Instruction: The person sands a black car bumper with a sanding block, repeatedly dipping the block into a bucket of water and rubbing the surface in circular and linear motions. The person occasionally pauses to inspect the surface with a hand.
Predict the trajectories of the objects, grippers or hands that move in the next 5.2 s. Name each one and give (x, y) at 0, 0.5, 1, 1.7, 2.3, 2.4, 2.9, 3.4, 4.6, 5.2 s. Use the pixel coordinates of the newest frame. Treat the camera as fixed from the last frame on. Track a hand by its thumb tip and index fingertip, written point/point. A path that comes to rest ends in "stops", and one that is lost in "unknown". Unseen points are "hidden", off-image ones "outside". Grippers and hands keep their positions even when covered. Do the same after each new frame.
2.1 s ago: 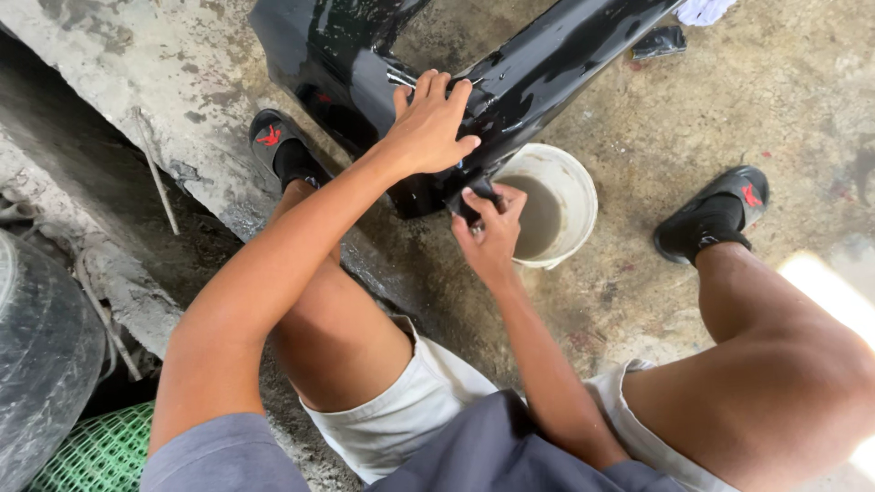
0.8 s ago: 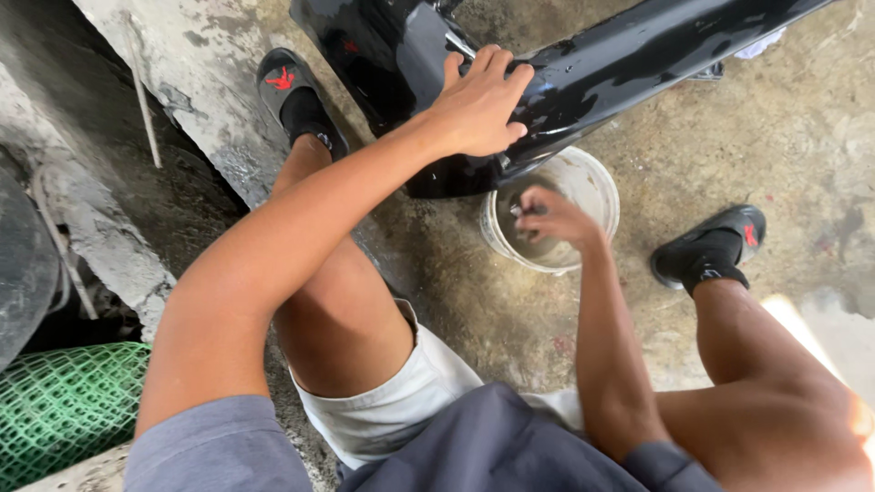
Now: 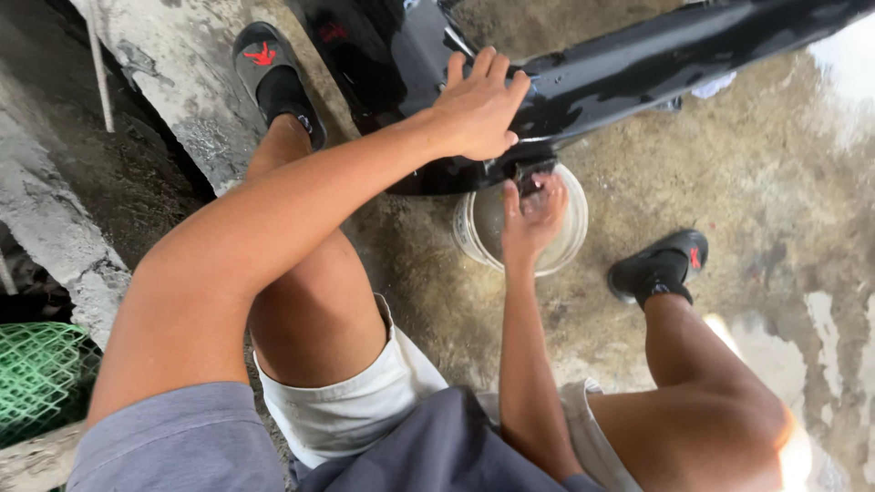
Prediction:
black sanding block: (533, 179) (512, 193) (511, 189) (493, 196) (553, 172) (513, 191) (507, 193) (515, 190) (500, 197) (548, 183)
left hand: (508, 142)/(517, 77) (505, 144)/(515, 79) (499, 141)/(504, 82) (477, 107)/(506, 67) (472, 112)/(508, 65) (473, 115)/(508, 66) (476, 115)/(510, 66) (485, 116)/(515, 65) (478, 115)/(515, 64) (477, 113)/(514, 62)
right hand: (509, 191)/(533, 182) (496, 194)/(516, 172) (495, 192)/(517, 171) (489, 197)/(507, 174) (511, 189)/(531, 164) (501, 195)/(521, 169) (505, 193)/(520, 170) (506, 200)/(524, 179) (493, 194)/(513, 175) (506, 188)/(528, 170)

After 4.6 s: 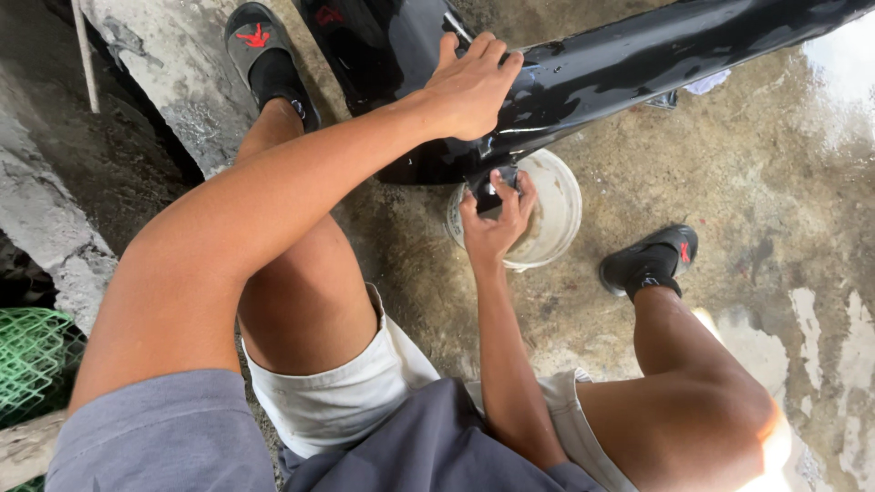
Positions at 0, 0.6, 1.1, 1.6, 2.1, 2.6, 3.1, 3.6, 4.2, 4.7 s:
black sanding block: (495, 189) (543, 175) (541, 186) (531, 174) (537, 170) (489, 190) (496, 187) (546, 165) (529, 171) (555, 173)
left hand: (475, 105)/(513, 54) (474, 103)/(513, 52) (469, 109)/(509, 55) (492, 111)/(511, 55) (485, 110)/(506, 54) (483, 112)/(504, 53) (492, 112)/(505, 54) (492, 111)/(506, 53) (496, 119)/(507, 54) (498, 121)/(510, 55)
right hand: (488, 185)/(508, 167) (501, 180)/(523, 162) (540, 180)/(560, 168) (503, 181)/(525, 163) (497, 181)/(520, 167) (490, 185)/(522, 165) (492, 187)/(513, 168) (512, 173)/(531, 151) (516, 174)/(530, 157) (536, 170)/(551, 165)

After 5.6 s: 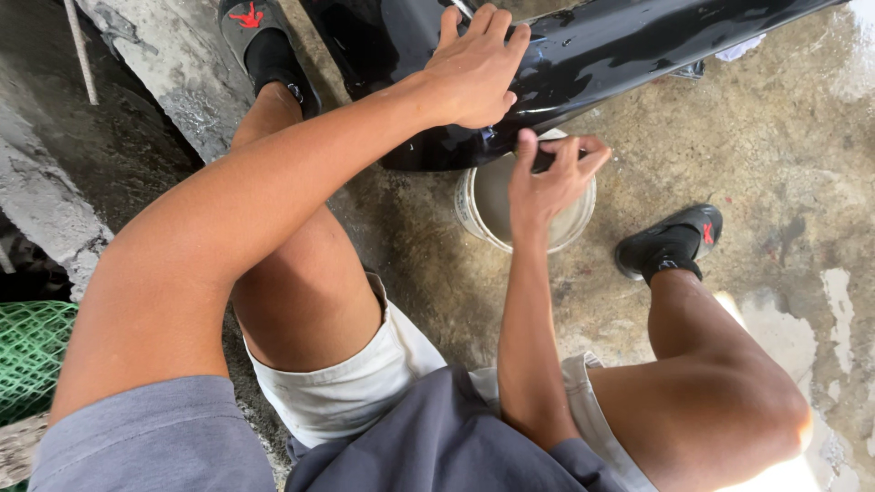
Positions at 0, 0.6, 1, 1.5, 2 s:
black sanding block: (547, 156) (591, 161) (556, 161) (537, 155) (514, 164)
left hand: (502, 99)/(517, 26) (495, 98)/(518, 25) (474, 97)/(518, 25) stops
right hand: (519, 128)/(548, 151) (555, 131)/(581, 154) (536, 133)/(547, 153) (516, 137)/(529, 156) (521, 136)/(530, 156)

